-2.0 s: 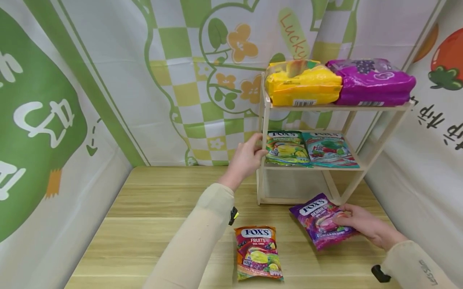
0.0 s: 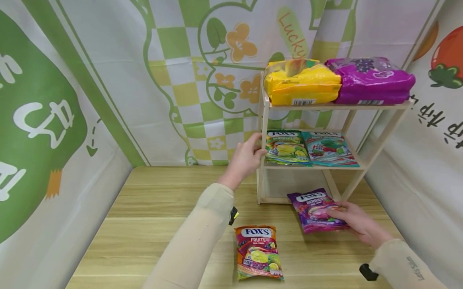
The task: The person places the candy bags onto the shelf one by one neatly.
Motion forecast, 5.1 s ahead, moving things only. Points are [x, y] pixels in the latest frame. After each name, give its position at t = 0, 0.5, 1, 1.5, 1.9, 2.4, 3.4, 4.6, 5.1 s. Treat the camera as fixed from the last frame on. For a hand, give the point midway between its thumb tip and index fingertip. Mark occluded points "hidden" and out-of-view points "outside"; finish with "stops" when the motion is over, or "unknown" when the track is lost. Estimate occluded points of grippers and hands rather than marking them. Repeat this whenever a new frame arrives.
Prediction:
purple Fox's berries candy bag: [317, 211] [311, 211] [306, 211] [303, 210] [298, 207] [291, 200] [283, 192] [279, 185] [279, 185]
right hand: [320, 205] [315, 206] [308, 206] [305, 206] [301, 203] [297, 199] [287, 197] [286, 199] [288, 205]

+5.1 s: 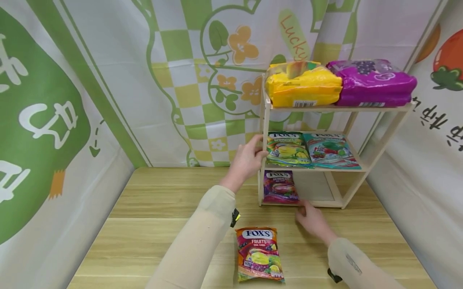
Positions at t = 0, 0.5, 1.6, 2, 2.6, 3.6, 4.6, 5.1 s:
right hand: [290, 207] [286, 219] [276, 231] [274, 233] [269, 235] [264, 239] [261, 240] [260, 237]

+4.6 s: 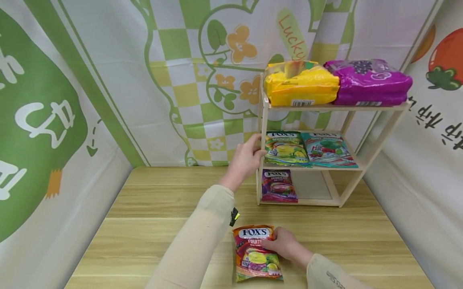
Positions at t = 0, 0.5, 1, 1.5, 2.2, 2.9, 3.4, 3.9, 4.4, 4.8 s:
red-orange Fox's fruits candy bag: [257, 254] [255, 253] [256, 253] [259, 254] [266, 254] [274, 247] [282, 239] [289, 234] [295, 229] [297, 222]
right hand: [260, 239] [258, 236] [258, 235] [259, 238] [267, 236] [274, 230] [284, 224] [293, 219] [298, 215] [302, 210]

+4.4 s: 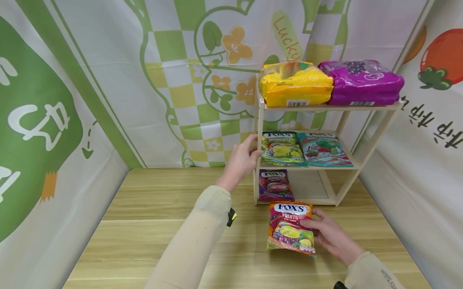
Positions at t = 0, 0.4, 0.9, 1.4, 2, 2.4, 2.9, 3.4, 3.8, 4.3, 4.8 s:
red-orange Fox's fruits candy bag: [292, 228] [294, 222] [301, 214] [308, 205] [311, 200] [312, 197] [313, 195] [312, 191] stops
right hand: [294, 214] [299, 209] [306, 203] [311, 197] [316, 193] [320, 193] [321, 191] [319, 193] [317, 194] [312, 196] [314, 197]

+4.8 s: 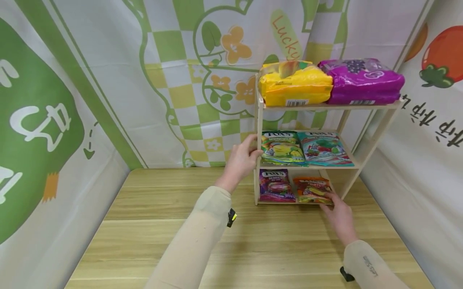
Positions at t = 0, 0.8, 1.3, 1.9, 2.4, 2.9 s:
right hand: [315, 197] [314, 201] [311, 202] [310, 199] [309, 198] [303, 200]

